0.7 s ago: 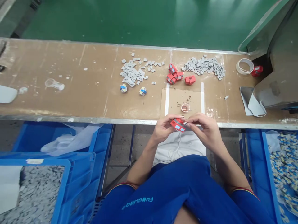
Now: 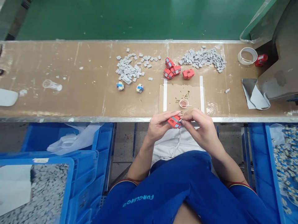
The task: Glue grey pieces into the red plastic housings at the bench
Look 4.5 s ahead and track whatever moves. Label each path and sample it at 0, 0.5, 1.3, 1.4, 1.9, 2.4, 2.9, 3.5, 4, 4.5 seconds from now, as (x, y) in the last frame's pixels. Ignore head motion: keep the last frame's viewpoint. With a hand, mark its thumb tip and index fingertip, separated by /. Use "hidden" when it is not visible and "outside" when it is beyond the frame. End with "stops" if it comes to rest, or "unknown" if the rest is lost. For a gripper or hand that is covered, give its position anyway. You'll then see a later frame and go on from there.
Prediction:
red plastic housing: (175, 121) (173, 121) (177, 119) (177, 119) (176, 119) (174, 119) outside hidden hidden hidden
red plastic housing: (168, 74) (168, 74) (168, 74) (168, 74) (168, 74) (168, 74) (168, 74) (168, 78) (163, 95) (166, 106)
thin glue applicator stick: (188, 105) (188, 105) (188, 105) (188, 105) (188, 105) (188, 105) (188, 105) (188, 105) (188, 105) (184, 99)
small grey plastic piece: (180, 120) (177, 122) (179, 119) (179, 119) (178, 119) (176, 119) outside hidden hidden hidden
left hand: (179, 124)/(180, 112) (177, 124)/(179, 112) (181, 126)/(182, 113) (181, 127)/(182, 114) (179, 126)/(180, 113) (177, 126)/(177, 114) (188, 77)/(185, 64) (170, 81)/(169, 78) (156, 87)/(161, 85) (163, 106)/(167, 96)
right hand: (183, 120)/(182, 124) (182, 123)/(176, 124) (183, 122)/(181, 125) (183, 122)/(180, 124) (182, 122)/(181, 128) (179, 123)/(180, 130) (296, 115)/(291, 117) outside (205, 110)/(204, 106) (186, 100)/(184, 101)

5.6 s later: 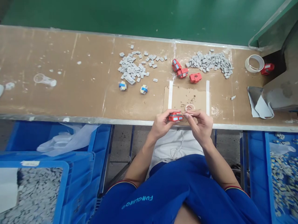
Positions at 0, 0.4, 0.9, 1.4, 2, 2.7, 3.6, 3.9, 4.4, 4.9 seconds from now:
red plastic housing: (175, 117) (175, 116) (174, 116) (175, 116) (175, 116) (174, 118) (181, 126) (183, 127) (179, 128) (185, 125)
thin glue applicator stick: (184, 113) (184, 113) (194, 110) stops
small grey plastic piece: hidden hidden hidden hidden (207, 82) (211, 102) (188, 125) (189, 127) (184, 128) (187, 124)
left hand: (180, 121)/(180, 112) (180, 121)/(180, 113) (178, 120)/(178, 112) (178, 120)/(179, 110) (177, 120)/(179, 110) (177, 122)/(179, 110) (184, 130)/(186, 118) (186, 131)/(189, 118) (183, 128)/(187, 120) (187, 133)/(189, 118)
right hand: (186, 115)/(186, 115) (189, 114)/(189, 115) (198, 103)/(196, 97) (205, 70)/(202, 71) (210, 85)/(206, 87) (214, 102)/(211, 103) (190, 126)/(189, 128) (192, 126)/(190, 130) (189, 130)/(184, 131) (192, 129)/(189, 129)

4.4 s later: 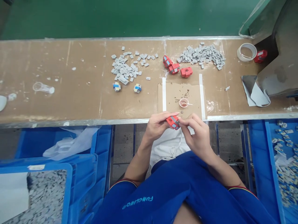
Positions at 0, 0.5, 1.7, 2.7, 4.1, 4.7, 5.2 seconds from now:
red plastic housing: (173, 122) (178, 118) (180, 122) hidden hidden hidden hidden
red plastic housing: (174, 68) (174, 68) (174, 68) (158, 69) (170, 111) (173, 112) (172, 112)
thin glue applicator stick: (188, 104) (188, 104) (188, 104) (188, 104) (189, 100) (179, 108) (181, 107)
left hand: (177, 122)/(180, 113) (181, 126)/(181, 111) (180, 132)/(182, 111) (162, 73)/(158, 69) (175, 116)/(173, 107) (177, 116)/(175, 110) (177, 117)/(175, 110)
right hand: (182, 122)/(177, 124) (185, 121)/(181, 121) (190, 127)/(188, 132) unknown

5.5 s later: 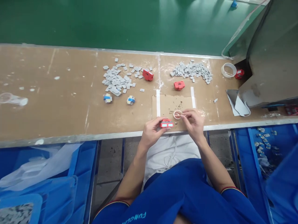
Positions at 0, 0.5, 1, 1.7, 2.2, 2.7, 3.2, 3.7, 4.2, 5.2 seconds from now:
red plastic housing: (166, 124) (166, 124) (167, 124) (171, 130) (169, 132) (170, 126) (170, 126) (169, 127) (171, 131) hidden
small grey plastic piece: hidden (209, 82) (209, 95) (175, 127) (173, 130) (172, 125) (172, 126) (171, 127) (171, 130) hidden
left hand: (171, 128)/(169, 121) (169, 128)/(168, 118) (169, 128)/(168, 118) (173, 133)/(172, 123) (172, 132)/(174, 127) (174, 134)/(172, 118) (171, 132)/(174, 123) (171, 133)/(175, 123) (173, 137)/(175, 124) (156, 81)/(156, 76)
right hand: (182, 116)/(181, 117) (210, 80)/(210, 82) (211, 95)/(207, 96) (176, 126)/(176, 129) (176, 130)/(176, 139) (177, 128)/(173, 127) (175, 130)/(176, 134) (175, 131)/(176, 136) (176, 134)/(177, 139) (289, 107)/(288, 112)

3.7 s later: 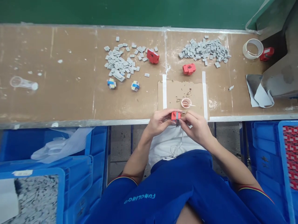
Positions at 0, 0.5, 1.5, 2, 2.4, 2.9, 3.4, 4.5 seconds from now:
red plastic housing: (153, 57) (153, 57) (156, 60) (154, 83) (162, 100) (169, 104) (167, 111) (174, 110)
thin glue applicator stick: (190, 105) (190, 105) (190, 105) (190, 105) (188, 105) (191, 100) (195, 100) (180, 106)
left hand: (177, 122)/(182, 111) (180, 126)/(183, 113) (162, 63)/(162, 57) (153, 81)/(156, 80) (157, 96)/(164, 88) (170, 104)/(175, 102) (164, 108)/(169, 106) (174, 116)/(176, 106)
right hand: (182, 120)/(183, 126) (183, 124)/(184, 129) outside (219, 113)/(218, 109) (189, 106)/(186, 106) (195, 99)/(195, 101) (201, 97)/(201, 101) (181, 107)/(182, 108)

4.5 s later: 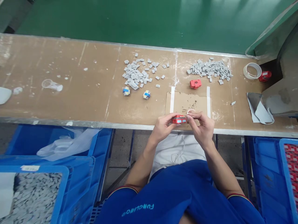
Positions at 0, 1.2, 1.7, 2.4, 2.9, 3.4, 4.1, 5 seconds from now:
red plastic housing: (180, 119) (176, 121) (178, 126) (179, 124) (178, 125) (181, 123) (179, 123) (178, 123)
thin glue applicator stick: (187, 116) (195, 116) stops
small grey plastic piece: hidden (209, 82) (185, 125) (184, 122) (182, 126) (183, 122) (181, 124) (180, 124)
left hand: (179, 124)/(181, 116) (176, 123)/(180, 113) (179, 131)/(182, 120) (181, 128)/(184, 118) (181, 126)/(185, 120) (183, 133)/(184, 115) stops
right hand: (188, 117)/(188, 118) (210, 82)/(209, 84) (186, 125)/(185, 127) (187, 123)/(185, 126) (186, 125)/(183, 130) (186, 127)/(184, 127) (183, 128)/(180, 129) (182, 128)/(179, 128)

